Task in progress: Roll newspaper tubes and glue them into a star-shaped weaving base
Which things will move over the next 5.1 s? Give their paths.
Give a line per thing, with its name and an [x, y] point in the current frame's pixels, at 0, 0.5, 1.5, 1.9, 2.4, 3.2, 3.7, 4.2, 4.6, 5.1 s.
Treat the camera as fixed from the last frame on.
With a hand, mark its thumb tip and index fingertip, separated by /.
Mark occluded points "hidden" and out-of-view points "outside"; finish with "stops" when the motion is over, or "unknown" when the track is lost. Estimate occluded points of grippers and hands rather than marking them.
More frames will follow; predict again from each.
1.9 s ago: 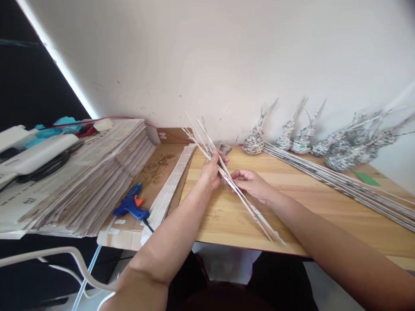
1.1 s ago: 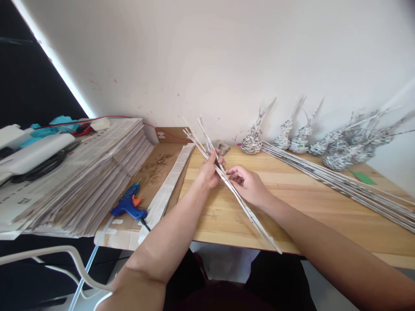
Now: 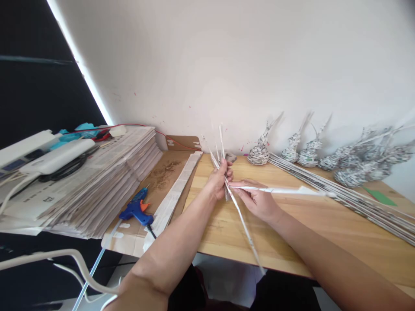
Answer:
bundle of rolled newspaper tubes: [224, 177] [213, 167] [213, 164] [213, 161] [215, 160] [215, 159] [214, 160] [209, 162] [211, 165] [210, 166]
left hand: [224, 156]/[230, 165] [210, 153]/[219, 158] [219, 153]/[224, 158] [220, 154]/[226, 155] [224, 156]/[229, 156] [224, 156]/[230, 157] [223, 155]/[229, 160] [216, 151]/[222, 156] stops
right hand: [237, 190]/[228, 186] [238, 186]/[241, 194] [237, 192]/[240, 194] [237, 194]/[241, 200] [238, 194]/[241, 202] [236, 194]/[240, 203] [235, 193]/[239, 202] [236, 194]/[237, 196] [236, 192]/[233, 196] [235, 191]/[237, 199]

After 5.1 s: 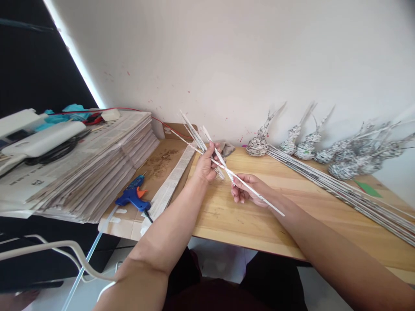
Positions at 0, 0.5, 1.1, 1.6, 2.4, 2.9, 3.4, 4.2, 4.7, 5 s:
bundle of rolled newspaper tubes: [209, 155] [212, 153] [220, 154] [219, 158] [208, 155] [213, 154] [205, 154] [212, 155] stops
left hand: [214, 139]/[219, 146] [217, 140]/[222, 146] [226, 147]/[230, 150] [223, 145]/[227, 153] [206, 143]/[216, 153] [212, 143]/[221, 154] [207, 140]/[217, 146] [225, 148]/[226, 147] [226, 148]/[228, 148] [227, 148]/[231, 149]
right hand: [232, 179]/[234, 187] [235, 175]/[238, 183] [231, 176]/[234, 183] [231, 182]/[228, 169] [225, 197]/[217, 179] [231, 181]/[229, 163] [243, 176]/[233, 165] [235, 177]/[231, 182] [235, 174]/[232, 187] [233, 180]/[233, 193]

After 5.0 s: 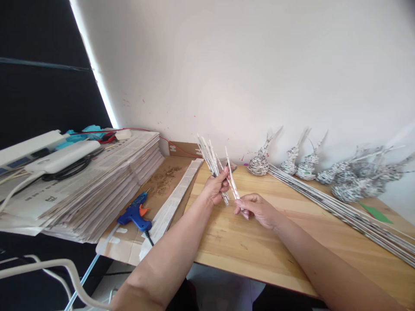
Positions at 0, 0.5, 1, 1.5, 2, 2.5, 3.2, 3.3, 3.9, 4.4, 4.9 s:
bundle of rolled newspaper tubes: [217, 175] [214, 173] [210, 172] [209, 171] [208, 170] [207, 171] [209, 174] [209, 174] [214, 172] stops
left hand: [229, 168]/[233, 169] [230, 169]/[228, 171] [223, 165]/[224, 162] [219, 162]/[222, 162] [218, 161]/[220, 163] [219, 162]/[221, 164] [217, 161]/[219, 163] [216, 161]/[219, 164] [224, 164]/[227, 166] stops
right hand: [236, 200]/[236, 214] [236, 199]/[237, 210] [237, 201]/[238, 207] [236, 202]/[236, 209] [234, 203]/[237, 207] [235, 202]/[240, 207] [232, 204]/[233, 207] [232, 204]/[234, 211] [234, 197]/[234, 208] [237, 195]/[238, 205] [236, 195]/[233, 203]

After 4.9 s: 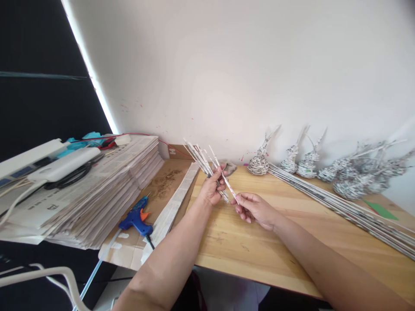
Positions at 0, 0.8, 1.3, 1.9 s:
bundle of rolled newspaper tubes: [211, 174] [216, 174] [218, 177] [220, 176]
left hand: [222, 167]/[224, 167] [227, 171]/[229, 168] [229, 172]/[231, 173] [230, 172]/[232, 174]

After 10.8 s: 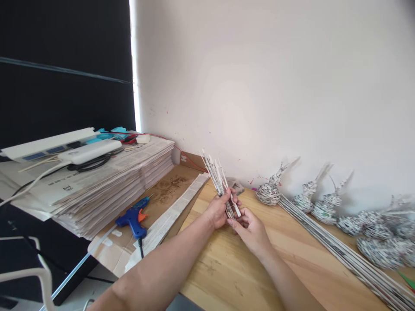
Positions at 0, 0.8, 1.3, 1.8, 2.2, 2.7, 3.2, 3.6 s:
bundle of rolled newspaper tubes: [224, 190] [221, 190] [221, 190] [224, 188] [229, 189] [218, 185] stops
left hand: [231, 188]/[234, 193] [228, 185]/[233, 191] [235, 191]/[234, 192] [238, 193]/[239, 195] [244, 202]/[242, 202] [233, 190]/[231, 193] stops
right hand: [229, 219]/[234, 217] [235, 213]/[236, 220] [239, 210]/[238, 215] [237, 216]/[238, 223] [238, 213]/[237, 219] [238, 205]/[238, 201] [229, 190]/[229, 189] [236, 187]/[241, 194]

